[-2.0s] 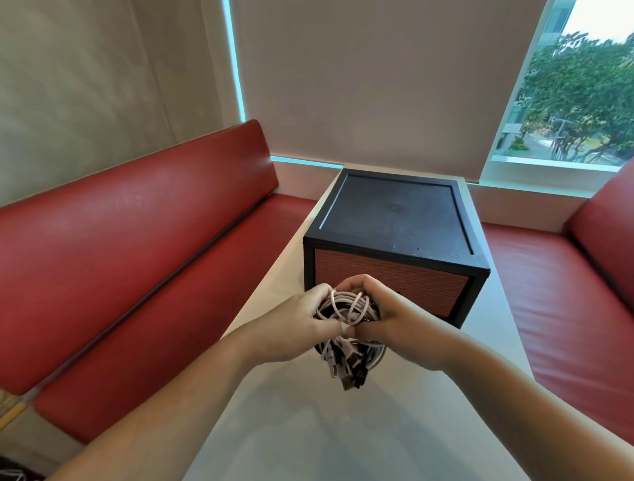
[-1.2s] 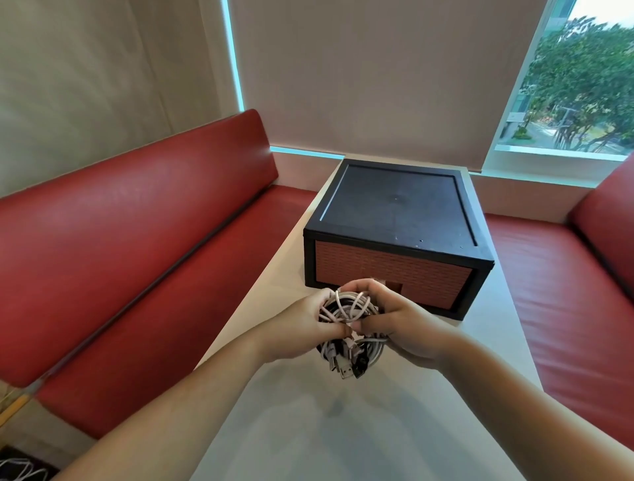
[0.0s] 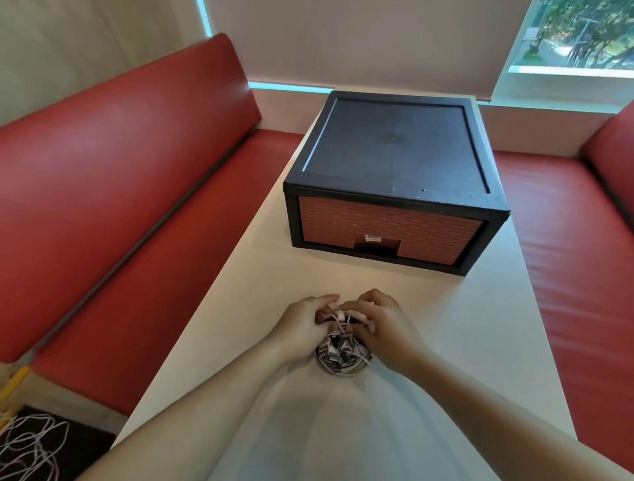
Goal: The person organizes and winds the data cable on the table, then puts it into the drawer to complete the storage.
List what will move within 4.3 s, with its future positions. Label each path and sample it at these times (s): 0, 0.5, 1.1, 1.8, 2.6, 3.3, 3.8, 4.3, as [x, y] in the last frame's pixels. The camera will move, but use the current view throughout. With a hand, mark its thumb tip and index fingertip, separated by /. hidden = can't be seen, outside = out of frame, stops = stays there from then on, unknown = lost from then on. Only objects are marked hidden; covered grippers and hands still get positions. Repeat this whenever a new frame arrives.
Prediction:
coiled bundle of white and black cables: [344, 344] [347, 360] [344, 343] [337, 348] [340, 345] [333, 352] [333, 346] [327, 349]
left hand: [332, 321]/[340, 295] [338, 344]/[332, 320] [340, 334]/[329, 303] [341, 335]/[320, 328] [349, 338]/[334, 330] [333, 351]/[326, 347] [338, 347]/[315, 341] [323, 340]/[310, 334]
right hand: [352, 327]/[339, 306] [352, 319]/[350, 314] [368, 323]/[358, 326] [348, 333]/[353, 333] [350, 338]/[354, 332] [351, 328]/[351, 330] [347, 330]/[354, 338] [333, 350]/[347, 342]

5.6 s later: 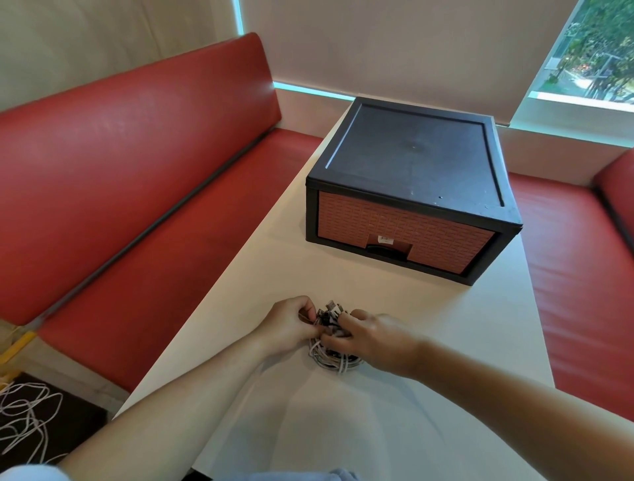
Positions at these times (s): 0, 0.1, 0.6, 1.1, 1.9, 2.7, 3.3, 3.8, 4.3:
reddish-brown woven-pattern plastic drawer: [400, 232] [400, 232] [400, 232] [400, 232] [400, 232] [400, 232] [399, 228] [393, 239] [398, 245]
left hand: [323, 331]/[311, 321] [323, 331]/[313, 321] [321, 332]/[315, 322] [330, 331]/[315, 319] [336, 329]/[329, 297] [362, 251]/[363, 255] [400, 231]/[397, 243] [391, 240]/[393, 251] [393, 217]/[390, 206]
right hand: [354, 338]/[326, 334] [351, 337]/[326, 335] [357, 347]/[328, 337] [351, 321]/[352, 318] [351, 313]/[350, 313] [426, 211]/[431, 194] [430, 214]/[435, 198] [427, 206]/[432, 196] [434, 202]/[431, 193]

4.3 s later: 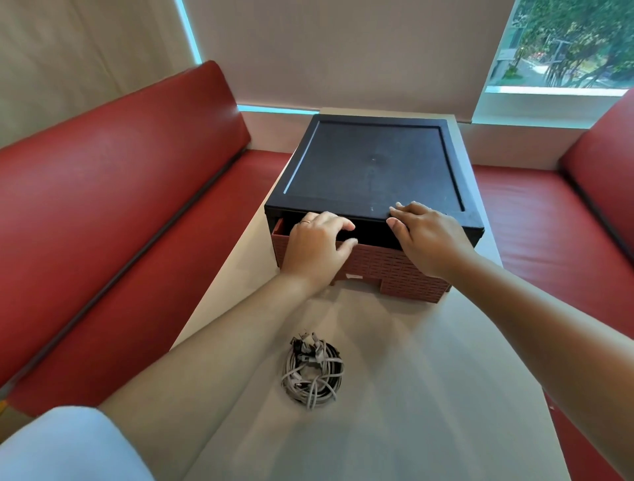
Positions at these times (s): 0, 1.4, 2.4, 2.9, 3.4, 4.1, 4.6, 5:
coiled bundle of white and black cables: [313, 370] [313, 370] [307, 383] [290, 329] [342, 246] [350, 267] [351, 265] [350, 256]
reddish-brown woven-pattern plastic drawer: [362, 266] [362, 304] stops
left hand: [354, 237]/[350, 226] [282, 314]/[286, 319] [300, 372]/[295, 361] [285, 304]/[285, 287] [325, 243]/[332, 231] [314, 286]/[325, 286] [335, 261]/[335, 267] [317, 295]/[317, 288]
right hand: [392, 217]/[390, 207] [362, 326]/[357, 328] [324, 382]/[330, 359] [314, 343]/[324, 291] [360, 275]/[365, 226] [364, 302]/[361, 273] [373, 276]/[368, 254] [380, 232]/[389, 203]

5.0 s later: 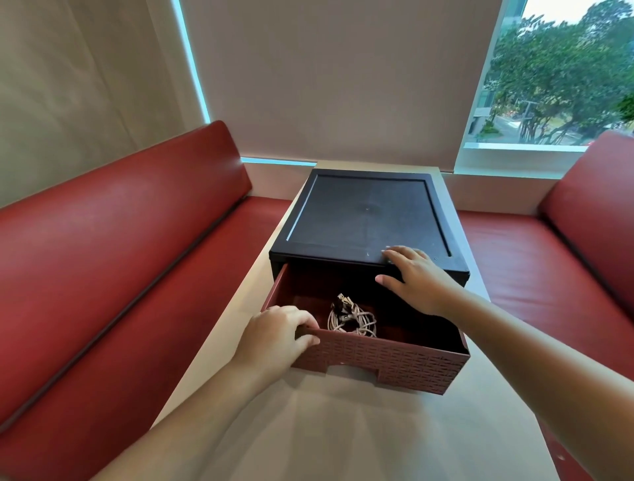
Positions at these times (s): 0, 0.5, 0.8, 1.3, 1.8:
reddish-brown woven-pattern plastic drawer: [363, 348] [362, 323] [359, 308] [360, 289] [360, 289]
left hand: [319, 336]/[319, 329] [325, 309]/[321, 287] [329, 295]/[324, 242] [322, 284]/[322, 252] [336, 283]/[326, 243]
right hand: [376, 276]/[383, 249] [367, 313]/[383, 249] [369, 308]/[381, 252] [377, 293]/[388, 264] [381, 293]/[385, 262]

